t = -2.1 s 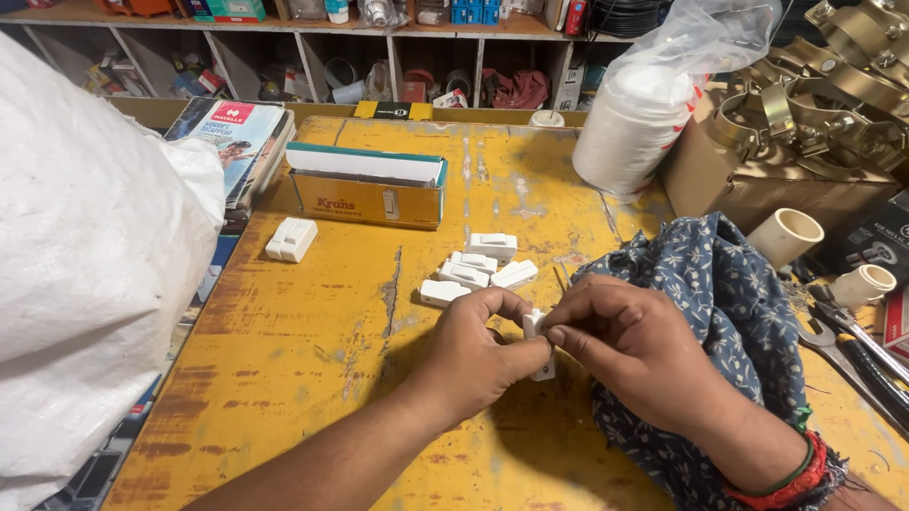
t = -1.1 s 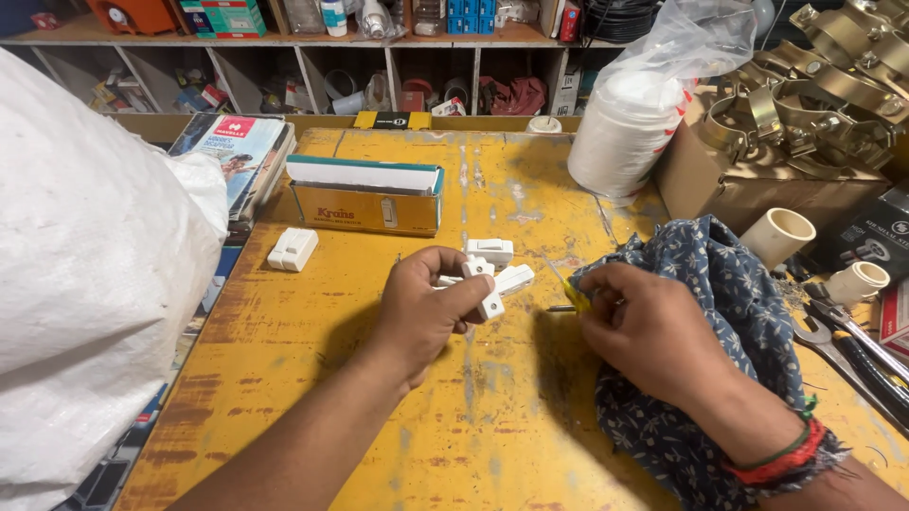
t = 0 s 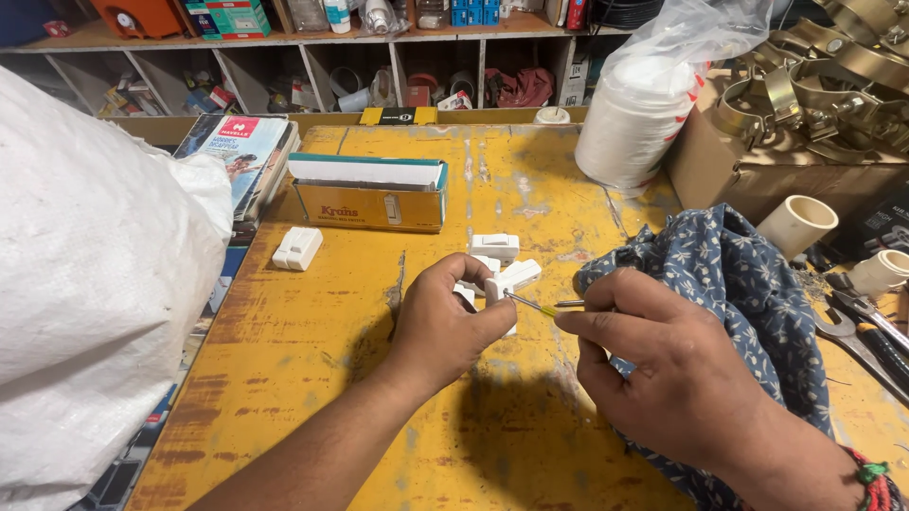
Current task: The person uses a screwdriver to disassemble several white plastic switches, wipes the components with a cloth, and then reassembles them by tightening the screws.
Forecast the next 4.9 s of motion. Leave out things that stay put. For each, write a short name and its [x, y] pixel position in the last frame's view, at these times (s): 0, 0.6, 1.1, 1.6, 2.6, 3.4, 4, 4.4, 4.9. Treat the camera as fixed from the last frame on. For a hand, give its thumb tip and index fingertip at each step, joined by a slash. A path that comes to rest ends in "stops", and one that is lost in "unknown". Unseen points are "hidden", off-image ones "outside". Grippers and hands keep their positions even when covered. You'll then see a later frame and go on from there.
white plastic switch: [501, 302] [505, 306] [510, 313] [506, 312] [504, 305] [508, 274] [514, 273] [547, 310] [549, 318]
yellow-handled screwdriver: [555, 314] [575, 312] [572, 324] [571, 321] [581, 306] [606, 272] [628, 250] [612, 288] [599, 298]
left hand: [508, 306]/[493, 291] [513, 318]/[494, 296] [517, 325]/[500, 310] [513, 320]/[495, 307] [510, 298]/[492, 290] [506, 292]/[515, 246] [513, 295]/[516, 264] [546, 329]/[548, 301] [540, 339]/[541, 320]
right hand: [584, 353]/[561, 323] [584, 334]/[585, 287] [581, 344]/[572, 311] [577, 349]/[568, 303] [589, 318]/[601, 303] [615, 282]/[624, 268] [643, 272]/[650, 264] [574, 307]/[574, 267] [563, 320]/[556, 312]

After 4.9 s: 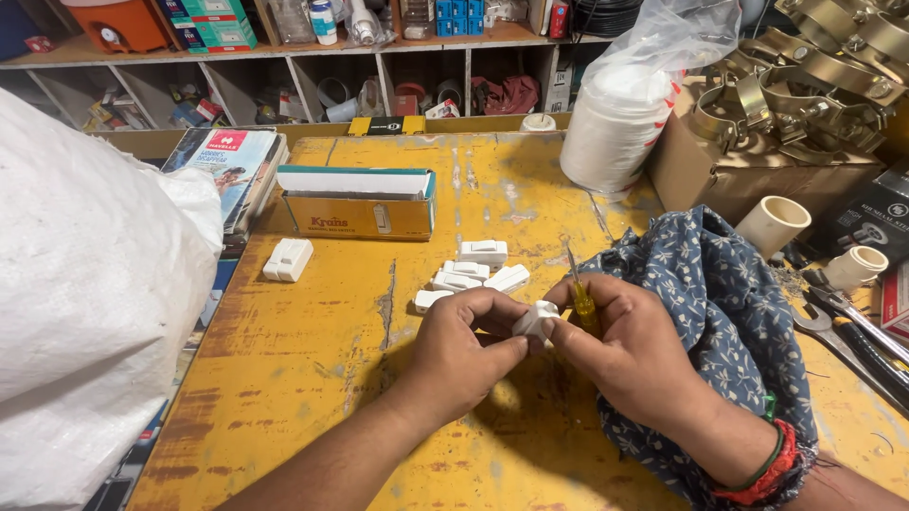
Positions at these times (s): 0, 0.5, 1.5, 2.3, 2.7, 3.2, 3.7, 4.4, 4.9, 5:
white plastic switch: [537, 322] [533, 322] [487, 262] [493, 275] [497, 277] [497, 282] [498, 282] [488, 274] [490, 295] [488, 297]
yellow-handled screwdriver: [582, 301] [583, 291] [577, 302] [559, 314] [561, 313] [558, 315] [554, 319] [581, 300] stops
left hand: [528, 343]/[529, 325] [527, 319]/[529, 314] [470, 276]/[485, 249] [482, 285]/[492, 257] [488, 289]/[495, 257] [491, 293]/[496, 259] [492, 294]/[497, 257] [471, 283]/[485, 243] [477, 276]/[495, 262] [478, 276]/[496, 264]
right hand: [549, 323]/[543, 315] [546, 315]/[539, 303] [577, 310]/[574, 294] [573, 329]/[569, 317] [571, 316]/[580, 311] [564, 321]/[574, 317] [559, 327]/[567, 324] [571, 313]/[581, 290] [566, 317]/[571, 292] [565, 319]/[572, 297]

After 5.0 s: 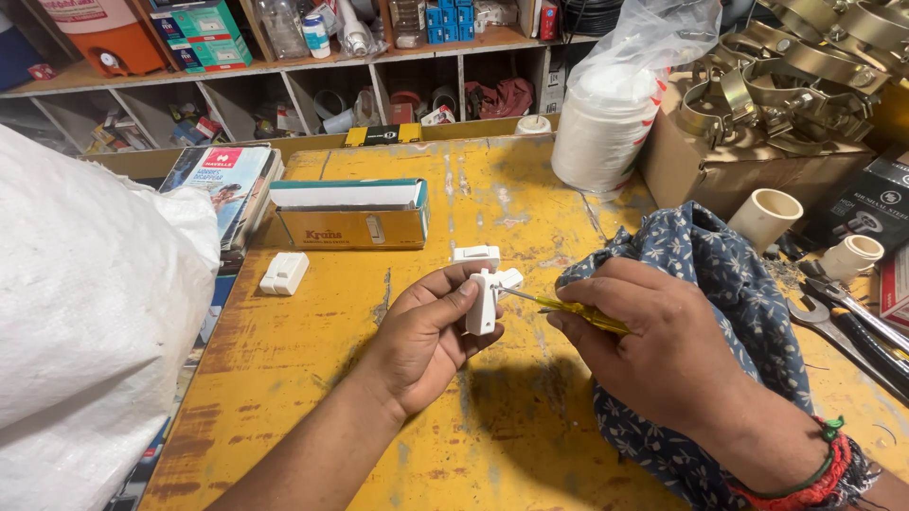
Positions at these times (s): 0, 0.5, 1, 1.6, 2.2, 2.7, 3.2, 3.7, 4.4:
yellow-handled screwdriver: [568, 307] [567, 315] [544, 311] [549, 321] [561, 319] [545, 307] [562, 314] [547, 309] [539, 313]
left hand: [470, 282]/[488, 269] [478, 292]/[489, 275] [479, 293]/[472, 282] [481, 295]/[458, 294] [476, 290]/[455, 290] [468, 282]/[466, 283] [475, 288]/[464, 284] [476, 292]/[451, 293] [468, 290]/[447, 290]
right hand: [558, 322]/[564, 299] [553, 327]/[561, 305] [557, 331]/[556, 324] [548, 326]/[554, 328] [550, 330]/[557, 312] [564, 334]/[548, 311] [564, 332]/[556, 297] [570, 320]/[558, 317] [552, 338]/[544, 321]

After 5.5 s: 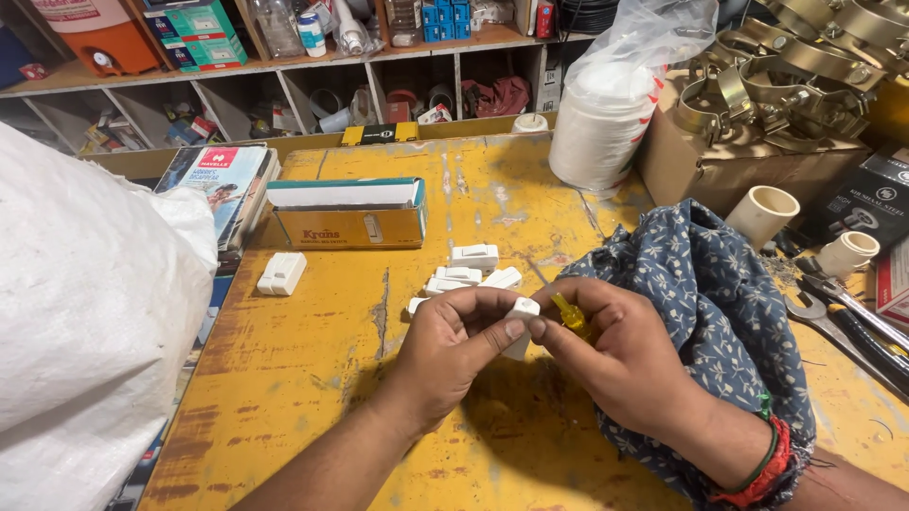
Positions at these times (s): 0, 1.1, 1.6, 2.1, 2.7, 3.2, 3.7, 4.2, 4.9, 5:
white plastic switch: [520, 326] [462, 283] [471, 294] [478, 300] stops
yellow-handled screwdriver: [565, 308] [551, 307] [545, 298] [545, 302] [544, 305] [542, 308] [541, 309] [546, 315] [538, 309] [535, 309]
left hand: [519, 325]/[526, 308] [443, 266]/[469, 256] [454, 277]/[482, 266] [464, 287]/[484, 271] [467, 281]/[490, 276] stops
right hand: [537, 327]/[531, 319] [554, 320]/[550, 298] [562, 325]/[549, 303] [570, 330]/[554, 314] [569, 335]/[554, 318] [565, 338]/[550, 319] [567, 335]/[550, 322] [558, 325]/[548, 318] [557, 337]/[548, 325] [553, 336]/[549, 327]

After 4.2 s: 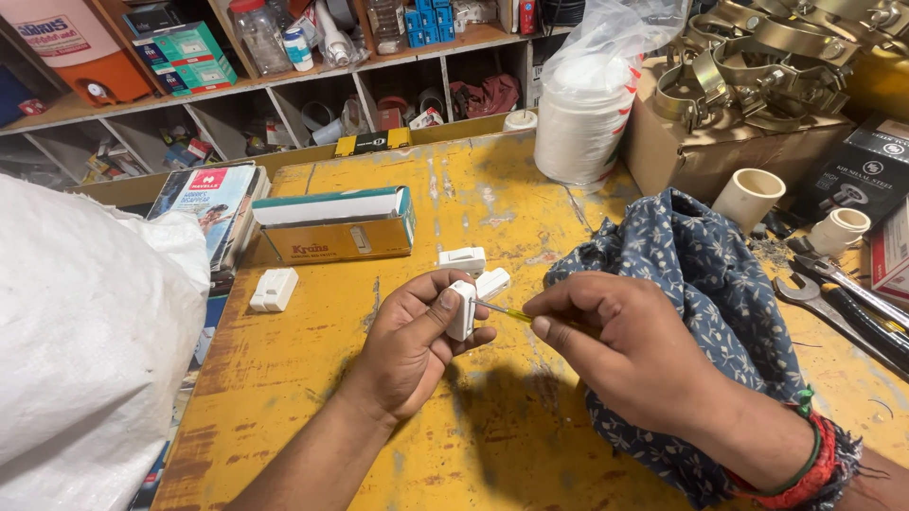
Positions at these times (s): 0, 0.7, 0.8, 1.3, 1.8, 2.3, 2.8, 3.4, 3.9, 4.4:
white plastic switch: [460, 311] [460, 310] [458, 310] [460, 309] [459, 310] [459, 311] [458, 309] [469, 320] [492, 312] [470, 297]
yellow-handled screwdriver: [528, 318] [515, 314] [511, 314] [525, 322] [531, 324] [513, 319] [519, 320] [537, 276] [532, 306] [546, 314]
left hand: [451, 289]/[471, 286] [452, 291]/[472, 285] [451, 290]/[471, 285] [452, 287]/[471, 283] [453, 290]/[472, 283] [453, 290]/[473, 284] [451, 289]/[470, 283] [463, 288]/[466, 291] [487, 318]/[494, 294] [457, 296]/[471, 273]
right hand: [541, 327]/[531, 320] [539, 339]/[527, 328] [534, 339]/[528, 331] [538, 331]/[534, 323] [538, 335]/[536, 325] [540, 340]/[529, 329] [536, 331]/[534, 328] [548, 313]/[528, 292] [516, 335]/[520, 310] [542, 325]/[537, 307]

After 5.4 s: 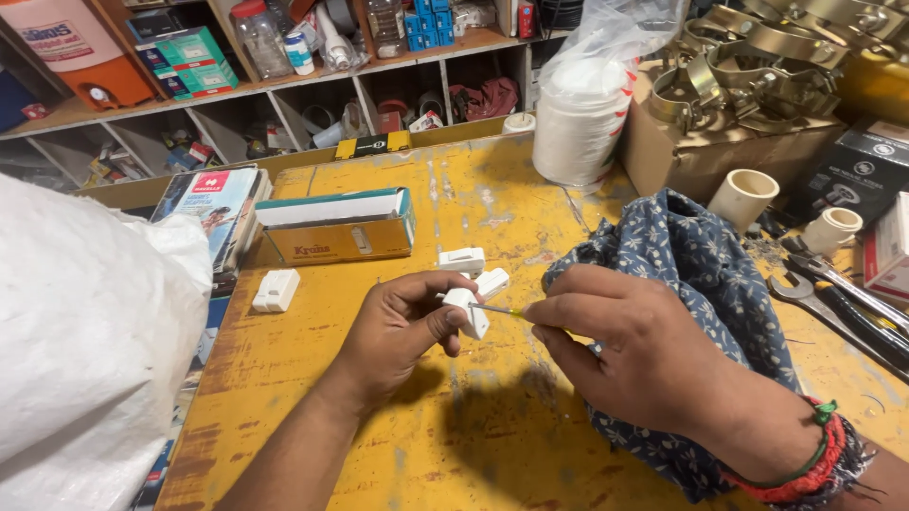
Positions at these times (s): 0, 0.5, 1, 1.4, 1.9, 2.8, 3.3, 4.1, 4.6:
white plastic switch: [466, 312] [465, 310] [435, 316] [456, 316] [462, 321] [473, 328] [480, 339] [495, 361] [511, 337]
yellow-handled screwdriver: [524, 314] [538, 319] [524, 295] [458, 301] stops
blue floral cloth: [699, 309] [699, 309] [699, 309] [697, 358] [528, 401] [540, 413] [522, 436] [547, 443] [534, 457]
left hand: [463, 313]/[477, 296] [470, 318]/[476, 295] [443, 286]/[443, 294] [436, 287]/[478, 286] [474, 336]/[502, 295] [448, 298]/[479, 290] [515, 352]/[547, 350] [514, 367]/[512, 361] [513, 348]/[502, 346]
right hand: [539, 334]/[530, 320] [540, 328]/[529, 324] [537, 299]/[543, 265] [675, 264]/[667, 235] [536, 311]/[539, 288] [511, 409]/[502, 423] [531, 347]/[553, 344] [561, 339]/[547, 359] [562, 333]/[561, 332]

